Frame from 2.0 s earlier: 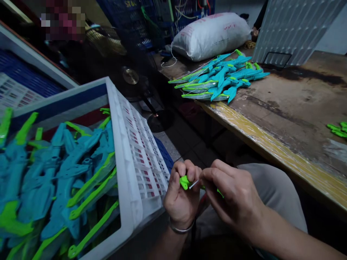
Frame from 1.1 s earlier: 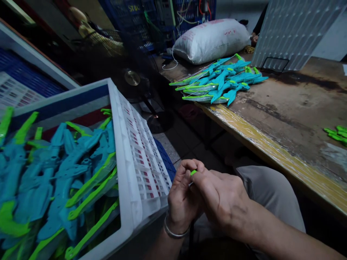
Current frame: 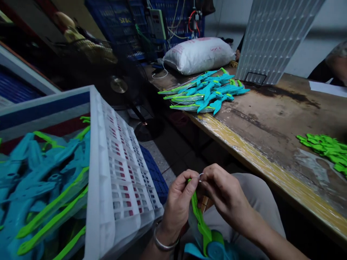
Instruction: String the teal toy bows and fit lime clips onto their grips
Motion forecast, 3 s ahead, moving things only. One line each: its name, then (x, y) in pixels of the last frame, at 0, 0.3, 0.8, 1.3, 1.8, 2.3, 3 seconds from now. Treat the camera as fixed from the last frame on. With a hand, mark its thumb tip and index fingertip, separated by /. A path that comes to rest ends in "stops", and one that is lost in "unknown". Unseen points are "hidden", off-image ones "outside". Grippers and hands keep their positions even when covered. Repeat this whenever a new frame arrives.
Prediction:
white bowstring: (201, 177) (203, 177) (202, 178) (201, 180) (203, 187) (202, 188) (203, 184)
right hand: (205, 181)/(203, 188) (202, 177)/(206, 179) (201, 180)/(206, 184) (204, 182)/(203, 188) (209, 182)/(205, 188) (205, 180)/(204, 186) (205, 185)/(202, 182)

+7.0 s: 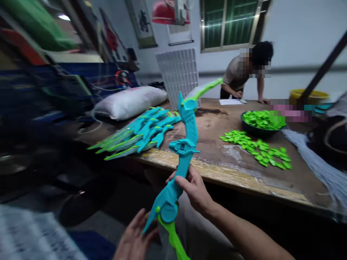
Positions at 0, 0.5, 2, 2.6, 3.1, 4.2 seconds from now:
teal and lime toy bow: (186, 150) (157, 187) (160, 183) (158, 186) (160, 184) (150, 182)
lime plastic clip: hidden hidden (150, 187) (142, 193) (146, 190) (147, 186)
left hand: (133, 224)/(143, 212) (170, 190)/(166, 182) (163, 188)/(166, 184) (153, 193)/(165, 181) (156, 193)/(166, 183) (147, 187)/(162, 186)
right hand: (174, 175)/(174, 172) (203, 181)/(204, 183) (156, 190)/(147, 189) (151, 193)/(140, 196) (155, 191)/(146, 192) (135, 191)/(148, 169)

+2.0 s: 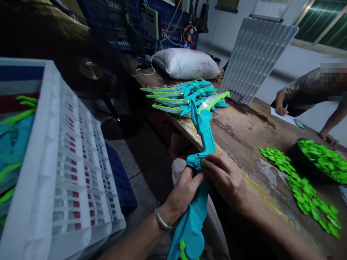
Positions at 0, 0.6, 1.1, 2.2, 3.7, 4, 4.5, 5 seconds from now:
teal and lime toy bow: (205, 162) (206, 165) (209, 164) (215, 162) (205, 161) (207, 161) (208, 163) (211, 165)
lime plastic clip: (203, 163) (201, 165) (204, 165) (211, 164) (199, 160) (204, 161) (205, 165) (209, 166)
left hand: (211, 170)/(208, 166) (205, 170)/(209, 163) (206, 172)/(211, 166) (211, 164)/(215, 170) (199, 165)/(205, 162) (210, 171)/(212, 159) (210, 173)/(212, 164) (210, 166)/(216, 175)
right hand: (207, 169)/(200, 164) (209, 172)/(202, 169) (211, 171)/(207, 169) (214, 167)/(215, 146) (206, 165)/(199, 159) (210, 164)/(204, 157) (212, 167)/(206, 162) (210, 170)/(208, 152)

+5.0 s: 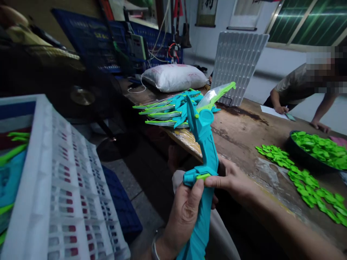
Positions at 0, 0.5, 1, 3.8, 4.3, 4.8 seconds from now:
teal and lime toy bow: (205, 175) (215, 175) (181, 162) (238, 179) (237, 251) (225, 259)
lime plastic clip: (203, 176) (205, 174) (180, 159) hidden hidden hidden
lime plastic clip: hidden hidden hidden (235, 183) outside hidden
left hand: (203, 176)/(212, 183) (205, 176)/(208, 179) (179, 160)/(185, 150) (241, 175)/(233, 167) (235, 249)/(225, 248) outside
right hand: (203, 181)/(201, 162) (209, 179)/(207, 169) (255, 153)/(257, 152) (291, 199)/(290, 201) outside unknown

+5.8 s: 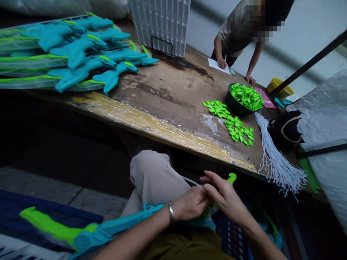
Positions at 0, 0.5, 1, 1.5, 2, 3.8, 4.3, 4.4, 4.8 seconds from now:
teal and lime toy bow: (152, 215) (158, 211) (165, 207) (165, 205) (164, 205) (165, 207) outside outside outside
white bowstring: (191, 181) (198, 168) (244, 170) (236, 168) (238, 169) hidden hidden hidden hidden
right hand: (206, 186)/(203, 175) (216, 178)/(210, 177) (255, 175)/(252, 177) (246, 173)/(244, 177) (249, 173)/(246, 176) unknown

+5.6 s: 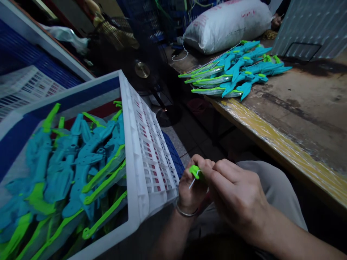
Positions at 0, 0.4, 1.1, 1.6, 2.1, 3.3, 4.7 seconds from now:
teal and lime toy bow: (196, 173) (209, 188) (219, 205) (234, 225) (255, 236) (245, 227) (249, 232)
white bowstring: (192, 183) hidden hidden (228, 181) (255, 206) (230, 177) (231, 180)
left hand: (190, 168)/(199, 173) (208, 163)/(213, 163) (214, 169)/(219, 158) (217, 165)/(216, 171) (228, 168)/(227, 170) (224, 164)/(221, 169) (226, 164)/(222, 171)
right hand: (208, 178)/(198, 175) (206, 177)/(198, 177) (223, 170)/(214, 173) (231, 171)/(231, 182) (230, 169)/(236, 170) (234, 164)/(233, 173) (231, 169)/(226, 175)

